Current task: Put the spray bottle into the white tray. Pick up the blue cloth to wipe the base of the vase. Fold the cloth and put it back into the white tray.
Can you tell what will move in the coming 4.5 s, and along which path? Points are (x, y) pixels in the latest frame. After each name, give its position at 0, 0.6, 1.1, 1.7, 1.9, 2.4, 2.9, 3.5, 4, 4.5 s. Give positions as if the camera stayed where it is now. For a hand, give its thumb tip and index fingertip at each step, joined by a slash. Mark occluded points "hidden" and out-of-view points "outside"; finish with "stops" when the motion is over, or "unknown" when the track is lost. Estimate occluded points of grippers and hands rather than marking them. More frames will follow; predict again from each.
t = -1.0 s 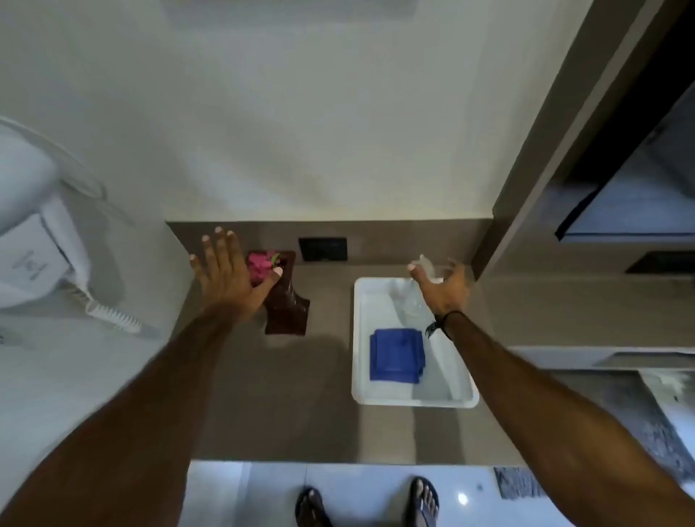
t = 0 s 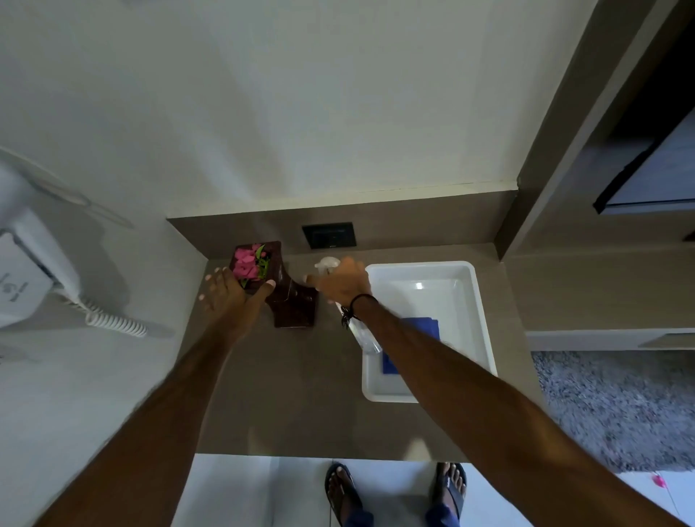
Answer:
clear spray bottle: (350, 308) (413, 270) (423, 274) stops
blue cloth: (416, 338) (416, 338) (416, 338) (395, 323) (345, 287) (305, 289) (299, 284) (307, 302) (307, 296) (303, 278)
left hand: (270, 284)/(225, 266) (281, 286)/(229, 268) (286, 285)/(234, 268) (282, 283)/(240, 267) (283, 283)/(248, 273) (280, 284)/(232, 266) stops
right hand: (305, 274)/(330, 272) (394, 235)/(399, 251) (403, 295)/(434, 281) (392, 315)/(403, 310) (351, 280)/(362, 276) (305, 313)/(306, 290) (298, 287)/(294, 284) (306, 315)/(310, 300) (310, 309)/(308, 293) (304, 279)/(307, 266)

